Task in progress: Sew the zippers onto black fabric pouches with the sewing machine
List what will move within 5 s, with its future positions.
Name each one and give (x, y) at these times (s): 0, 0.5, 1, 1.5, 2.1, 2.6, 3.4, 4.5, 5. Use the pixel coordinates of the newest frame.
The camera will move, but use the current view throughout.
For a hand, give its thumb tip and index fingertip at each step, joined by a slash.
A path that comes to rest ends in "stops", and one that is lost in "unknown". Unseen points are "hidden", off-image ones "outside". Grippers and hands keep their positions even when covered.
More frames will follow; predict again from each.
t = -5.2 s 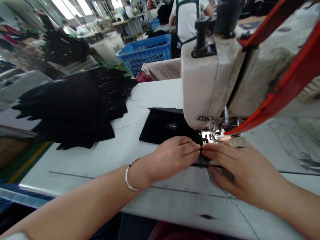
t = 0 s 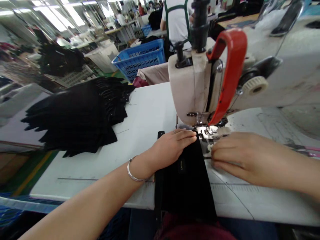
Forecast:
black zippered fabric pouch: (184, 175) (184, 174) (185, 174) (183, 175) (186, 175) (189, 171) (184, 167) (183, 162) (184, 162)
left hand: (184, 143)/(197, 139) (185, 143)/(198, 139) (188, 144)/(198, 140) (189, 140)/(196, 137) (194, 146)/(198, 144) (197, 155)/(199, 140) (188, 192)/(207, 174) (201, 199)/(211, 194) (202, 200)/(214, 199)

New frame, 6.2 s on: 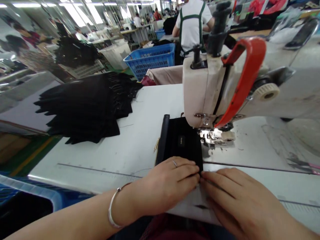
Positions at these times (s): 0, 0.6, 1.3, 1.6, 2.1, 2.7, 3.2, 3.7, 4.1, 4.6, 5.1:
black zippered fabric pouch: (180, 147) (179, 129) (177, 113) (176, 113) (180, 170) (178, 153) (174, 152) (175, 150) (173, 148) (172, 140) (174, 140)
left hand: (197, 187)/(203, 176) (191, 155)/(198, 155) (192, 132)/(195, 136) (191, 132)/(196, 134) (191, 152)/(201, 146) (196, 161)/(200, 146) (201, 173)/(205, 159) (200, 171)/(207, 164) (200, 173)/(207, 165) (197, 159)/(202, 149) (202, 161)/(204, 151)
right hand: (213, 198)/(199, 185) (206, 164)/(198, 155) (206, 152)/(201, 143) (207, 152)/(201, 145) (218, 156)/(201, 151) (217, 156)/(201, 148) (215, 156)/(204, 151) (216, 153)/(203, 144) (216, 156)/(201, 147) (215, 151)/(202, 145) (215, 151)/(203, 146)

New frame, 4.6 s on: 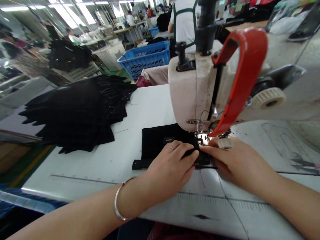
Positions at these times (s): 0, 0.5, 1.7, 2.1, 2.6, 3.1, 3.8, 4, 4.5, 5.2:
black zippered fabric pouch: (169, 145) (170, 145) (168, 143) (169, 145) (168, 135) (168, 127) (168, 131) (168, 133) (168, 133) (167, 130)
left hand: (196, 165)/(201, 154) (201, 167)/(203, 156) (196, 150)/(197, 151) (198, 169)/(199, 155) (196, 156)/(197, 146) (189, 150)/(193, 141) (195, 154)/(199, 150) (195, 153)/(197, 153) (196, 153)/(197, 153) (196, 145)/(197, 148)
right hand: (214, 155)/(201, 149) (215, 154)/(202, 149) (214, 157)/(199, 149) (212, 157)/(198, 148) (211, 154)/(198, 143) (216, 143)/(215, 143) (211, 148)/(210, 149) (205, 153)/(203, 149) (205, 153)/(202, 151) (209, 146)/(203, 147)

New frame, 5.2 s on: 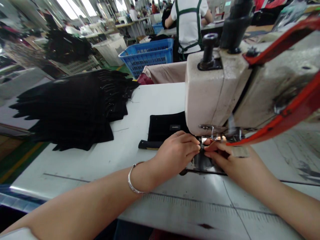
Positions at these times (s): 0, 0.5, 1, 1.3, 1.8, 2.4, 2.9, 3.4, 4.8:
black zippered fabric pouch: (170, 131) (170, 129) (170, 128) (171, 128) (170, 128) (141, 189) hidden hidden outside
left hand: (201, 149)/(201, 152) (201, 147)/(201, 149) (201, 146)/(200, 148) (201, 145)/(200, 148) (199, 145)/(199, 147) (159, 239)/(172, 229) unknown
right hand: (213, 150)/(207, 151) (212, 148)/(207, 149) (212, 147)/(206, 146) (212, 147)/(206, 147) (209, 146)/(204, 145) (210, 177)/(196, 172) unknown

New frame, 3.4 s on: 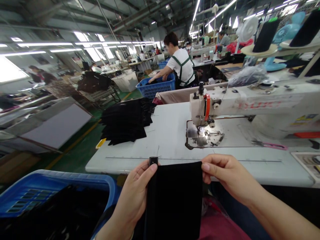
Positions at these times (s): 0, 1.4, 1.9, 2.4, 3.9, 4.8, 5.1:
black zippered fabric pouch: (176, 200) (166, 167) (163, 167) hidden hidden hidden hidden
black zippered fabric pouch: hidden hidden hidden hidden (123, 110) (174, 160) (175, 162)
left hand: (160, 164)/(161, 160) (144, 153)/(145, 147) (135, 155)/(136, 150) (85, 230)/(84, 222) (133, 113)/(132, 108) (180, 161)/(179, 151) (178, 157)/(180, 154)
right hand: (201, 166)/(201, 173) (204, 171)/(198, 173) (203, 169)/(198, 173) (222, 143)/(218, 137) (221, 141)/(221, 136) (197, 170)/(192, 161) (196, 164)/(194, 160)

